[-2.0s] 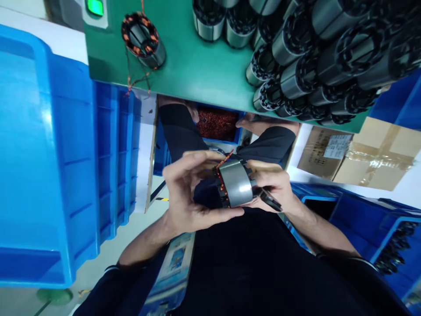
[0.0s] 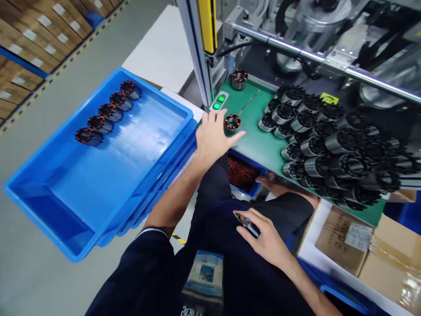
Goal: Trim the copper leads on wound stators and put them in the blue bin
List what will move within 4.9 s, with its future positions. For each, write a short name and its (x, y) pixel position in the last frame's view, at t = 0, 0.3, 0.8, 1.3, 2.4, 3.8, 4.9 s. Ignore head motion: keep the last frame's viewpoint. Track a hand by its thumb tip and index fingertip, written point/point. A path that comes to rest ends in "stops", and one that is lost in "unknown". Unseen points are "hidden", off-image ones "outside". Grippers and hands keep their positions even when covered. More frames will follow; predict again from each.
copper-wound stator: (232, 124) (240, 141) (263, 196) (262, 194) (256, 195) (232, 182) (260, 202)
cutting pliers with light blue handles: (247, 225) (278, 226) (330, 202) (305, 202) (279, 226) (250, 184) (310, 215)
left hand: (240, 133)/(226, 112) (251, 148)/(245, 133) (270, 216)/(280, 187) (266, 201)/(260, 193) (267, 205)/(256, 195) (236, 184)/(232, 181) (270, 216)/(268, 190)
right hand: (241, 226)/(235, 214) (268, 219)/(261, 214) (292, 195)/(286, 197) (279, 200)/(273, 203) (276, 231)/(268, 211) (245, 181)/(241, 185) (285, 216)/(281, 204)

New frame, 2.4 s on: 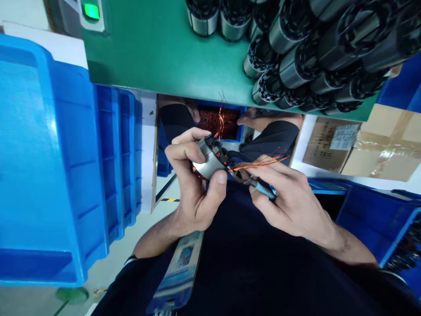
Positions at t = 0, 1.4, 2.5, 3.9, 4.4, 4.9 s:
copper-wound stator: (210, 159) (197, 144) (225, 163) (220, 166) (224, 169) (229, 176)
cutting pliers with light blue handles: (255, 183) (219, 136) (292, 154) (257, 178) (257, 171) (255, 170)
left hand: (224, 172)/(206, 163) (201, 145)/(195, 143) (239, 179)/(229, 143) (229, 178)/(223, 148) (241, 187)/(226, 150) (229, 188)/(235, 161)
right hand: (254, 188)/(237, 171) (210, 136)/(210, 141) (258, 170)/(252, 154) (251, 180)/(237, 159) (255, 173)/(237, 146) (255, 174)/(235, 151)

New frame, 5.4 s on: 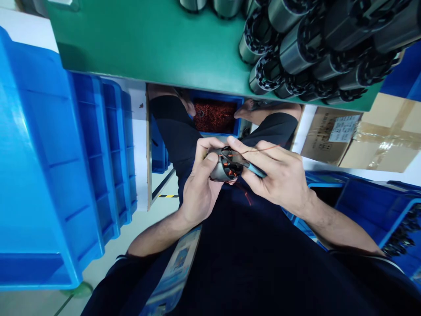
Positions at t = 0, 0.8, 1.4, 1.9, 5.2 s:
copper-wound stator: (224, 165) (210, 150) (211, 153) (203, 152) hidden
cutting pliers with light blue handles: (249, 166) (247, 161) (243, 165) (248, 144) (344, 60)
left hand: (217, 151)/(221, 150) (207, 147)/(213, 135) (212, 152)/(213, 138) (221, 168)/(200, 140) unknown
right hand: (244, 164)/(230, 140) (248, 164)/(227, 137) (239, 163)/(223, 143) (232, 161)/(221, 149) unknown

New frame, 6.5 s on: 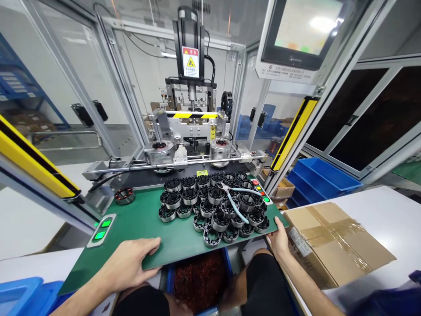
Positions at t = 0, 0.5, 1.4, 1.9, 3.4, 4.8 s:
left hand: (156, 263)/(150, 258) (161, 266)/(156, 257) (181, 260)/(176, 257) stops

